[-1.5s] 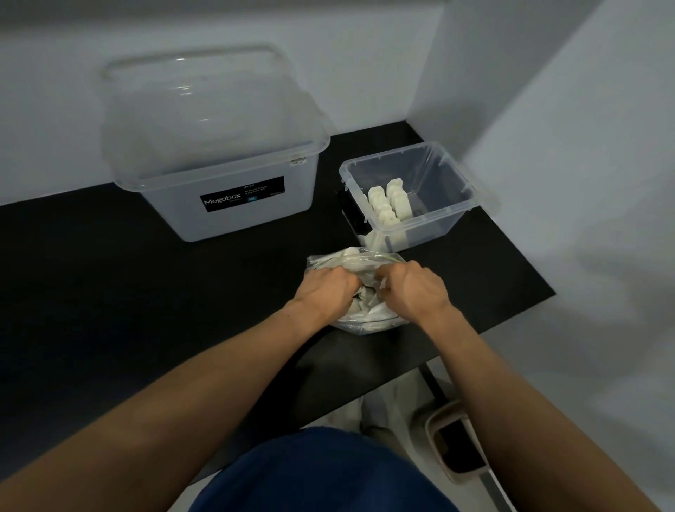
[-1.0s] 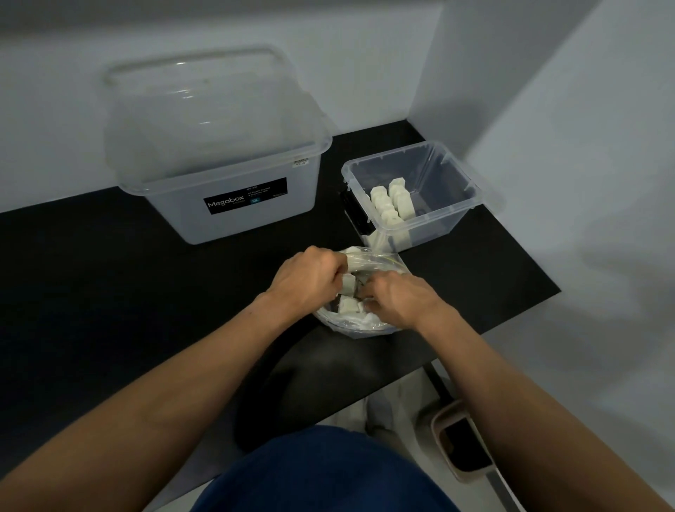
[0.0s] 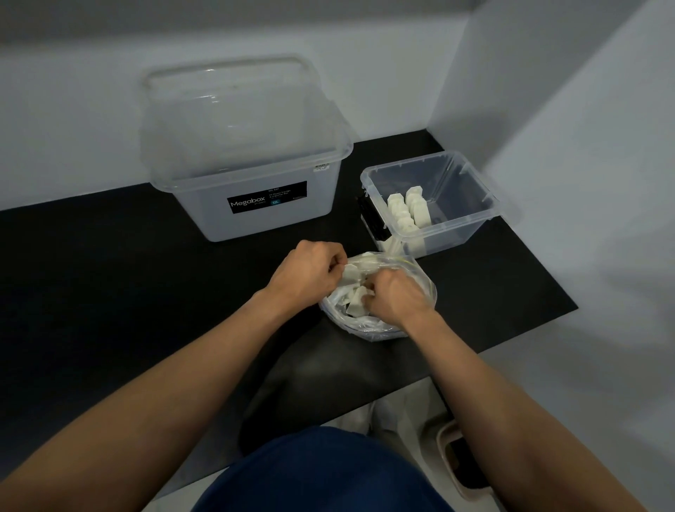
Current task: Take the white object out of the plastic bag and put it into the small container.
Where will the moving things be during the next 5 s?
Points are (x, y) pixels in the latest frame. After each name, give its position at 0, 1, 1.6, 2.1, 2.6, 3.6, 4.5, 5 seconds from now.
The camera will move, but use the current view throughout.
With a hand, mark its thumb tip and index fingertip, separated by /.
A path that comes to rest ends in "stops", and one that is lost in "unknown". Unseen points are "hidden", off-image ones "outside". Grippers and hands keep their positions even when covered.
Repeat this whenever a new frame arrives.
small white packet: (351, 272) (445, 210) (431, 215) (426, 215) (426, 215) hidden hidden hidden
small white packet: (361, 296) (517, 231) (517, 192) (447, 220) (434, 224) stops
left hand: (341, 263)/(345, 265) (439, 198)/(442, 203) (424, 204)/(422, 200) (427, 240)/(383, 180) (425, 239)/(382, 180) (345, 315)/(347, 300) (356, 295)/(353, 300) (363, 286)/(366, 276)
right hand: (368, 294)/(369, 291) (535, 235)/(529, 228) (532, 194)/(527, 188) (443, 214)/(440, 216) (431, 217)/(428, 213) (372, 295)/(368, 298) (402, 293)/(398, 285) (413, 284)/(402, 279)

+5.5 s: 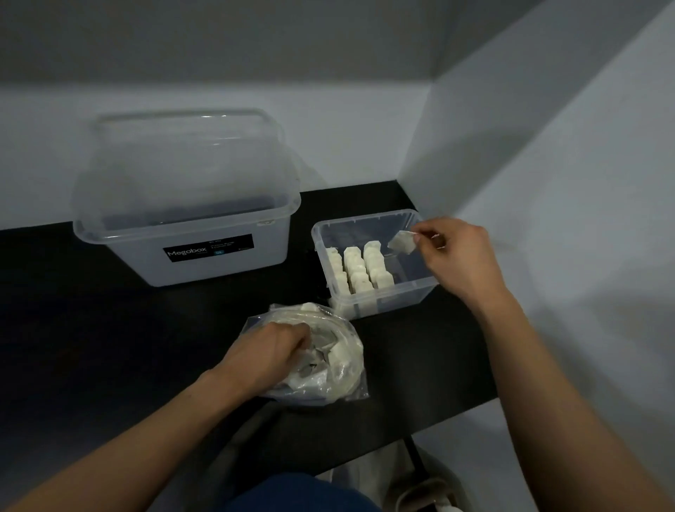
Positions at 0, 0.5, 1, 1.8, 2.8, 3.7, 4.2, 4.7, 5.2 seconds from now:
clear plastic bag: (311, 355) (304, 360) (304, 360) (304, 360) (304, 360) (306, 359) (295, 353) (285, 350) (277, 351)
small white packet: (402, 243) (390, 282) (387, 282) hidden hidden hidden hidden hidden hidden
small white packet: hidden (301, 295) (344, 279) (397, 272) (386, 282) stops
left hand: (304, 344)/(302, 349) (307, 303)/(297, 285) (337, 273)/(346, 262) (407, 257)/(410, 256) (292, 271)/(278, 258) (269, 343)/(283, 317) (268, 356)/(274, 306) (221, 349)/(255, 319) (237, 374)/(246, 319)
right hand: (419, 237)/(412, 230) (401, 274)/(394, 276) (397, 256)/(390, 255) (432, 248)/(430, 225) (432, 237)/(438, 221) (323, 364)/(314, 322) (304, 361)/(292, 316) (270, 359)/(260, 329) (245, 362)/(259, 333)

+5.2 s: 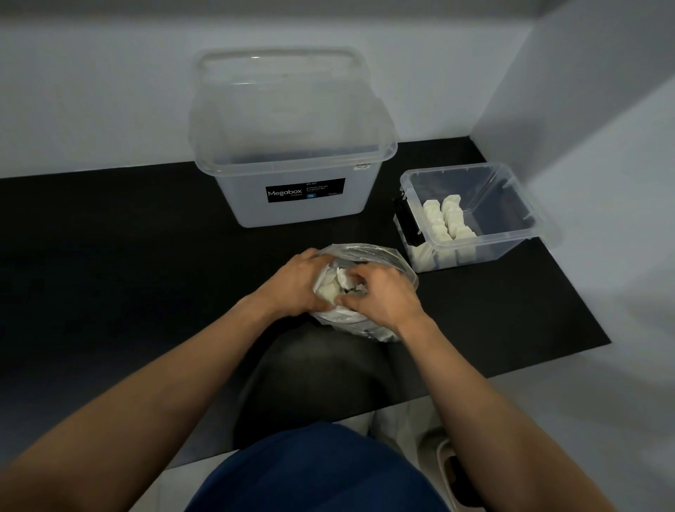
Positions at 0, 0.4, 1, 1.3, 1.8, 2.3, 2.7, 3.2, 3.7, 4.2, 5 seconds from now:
clear plastic bag: (364, 291) (360, 291) (364, 291) (368, 289) (389, 308) stops
small white packet: (345, 278) (354, 279) (377, 284) (455, 239) (486, 199) (468, 210) (469, 205) (471, 203) stops
small white packet: hidden hidden hidden hidden (360, 262) (389, 257) (403, 240) (500, 194) (477, 208) (479, 207) (488, 226)
left hand: (332, 307)/(336, 259) (338, 287)/(345, 259) (334, 286)/(347, 264) (348, 271)/(349, 264) (350, 261)/(352, 255) (395, 255)/(389, 254) (408, 236)/(402, 234) (501, 182)/(499, 181) (475, 199)/(470, 200) (484, 194)/(473, 192) (492, 231)/(484, 218)
right hand: (339, 297)/(347, 274) (364, 279)/(357, 270) (389, 275)/(384, 270) (478, 228)/(474, 224) (505, 179)/(499, 181) (487, 196)/(478, 187) (496, 187)/(490, 180) (522, 179)/(518, 171) (524, 182)/(522, 171) (522, 178)/(519, 169) (523, 188)/(524, 176)

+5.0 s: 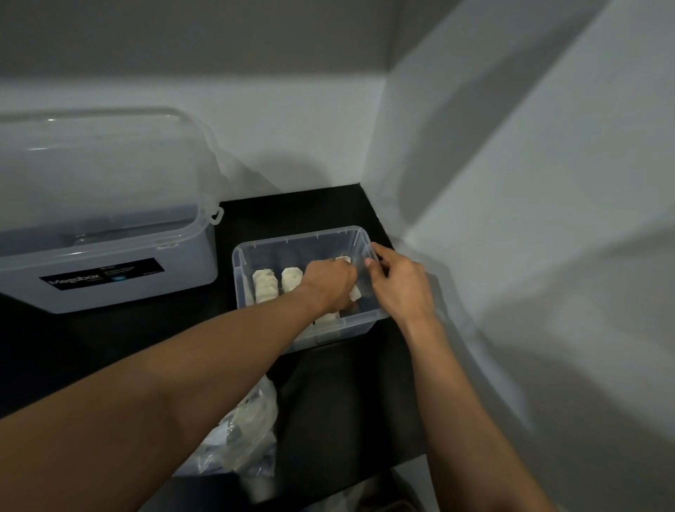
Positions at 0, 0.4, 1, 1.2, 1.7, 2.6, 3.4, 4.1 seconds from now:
clear plastic bag: (238, 435) (238, 435) (238, 435) (238, 435) (195, 419) (217, 412) (221, 418) (221, 418)
small white packet: (353, 292) (347, 282) (342, 270) stops
small white packet: hidden hidden hidden hidden hidden (210, 391) (207, 384) (329, 267)
small white packet: hidden hidden hidden hidden hidden (194, 417) (171, 349) (223, 297)
left hand: (354, 300)/(346, 285) (345, 271)/(342, 272) (342, 251)/(334, 252) (277, 256)/(272, 254) (166, 428)/(176, 412) (172, 406)/(177, 410) (162, 370)/(171, 347) (208, 283)/(210, 278)
right hand: (369, 258)/(375, 241) (369, 256)/(374, 239) (367, 255)/(372, 238) (368, 257)/(377, 241) (192, 412)/(188, 401) (218, 394)/(225, 381) (222, 379)/(211, 383) (343, 260)/(338, 256)

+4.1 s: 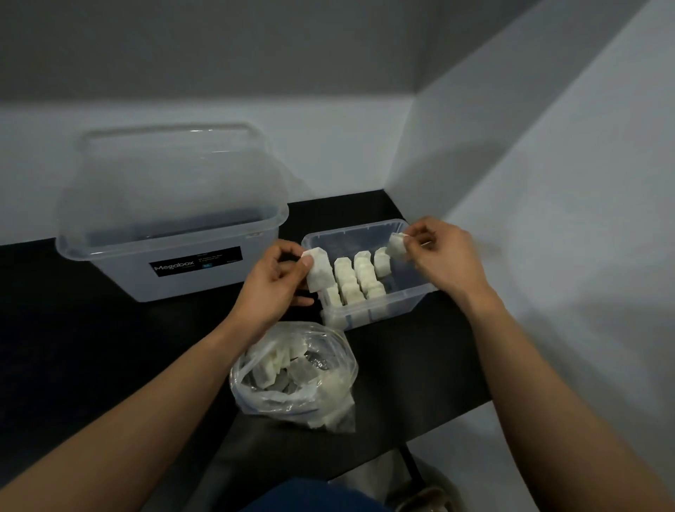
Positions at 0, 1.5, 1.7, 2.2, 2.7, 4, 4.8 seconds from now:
small white packet: (319, 269) (392, 269) (392, 272) stops
left hand: (308, 257)/(306, 254) (387, 262)/(387, 260) (387, 266)/(388, 266) (381, 254)/(375, 251) (280, 318)/(280, 306) (265, 383)/(256, 361) (246, 350)/(251, 348)
right hand: (409, 239)/(404, 237) (419, 250)/(419, 234) (421, 250)/(420, 236) (418, 249)/(418, 238) (342, 318)/(343, 299) (291, 381)/(293, 364) (290, 378)/(292, 378)

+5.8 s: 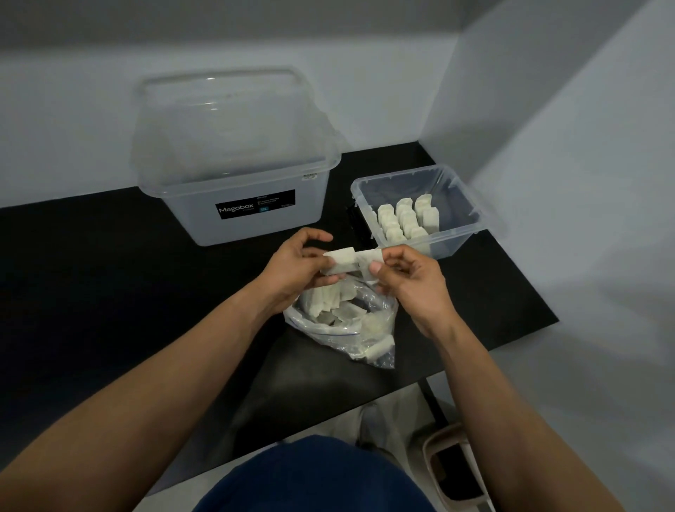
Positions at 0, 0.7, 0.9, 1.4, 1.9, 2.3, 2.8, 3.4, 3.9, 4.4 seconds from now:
small white packet: (369, 263) (463, 173) (452, 177) (441, 219) (439, 225) (449, 221) hidden hidden hidden hidden
small white packet: (340, 260) (405, 211) (407, 197) (405, 186) (425, 192) (450, 206) (440, 228) stops
left hand: (334, 262)/(333, 241) (400, 212)/(398, 209) (400, 202)/(398, 198) (401, 202)/(397, 190) (405, 193)/(406, 184) (441, 203)/(443, 198) (439, 219)/(435, 218) (396, 191)/(387, 157) (324, 309)/(318, 312) (322, 324)/(313, 290)
right hand: (373, 268)/(374, 260) (472, 175)/(458, 172) (464, 177)/(459, 167) (443, 205)/(438, 206) (439, 202)/(429, 201) (466, 193)/(465, 186) (467, 191)/(466, 177) (471, 179)/(476, 167) (354, 310)/(349, 316) (335, 321)/(351, 309)

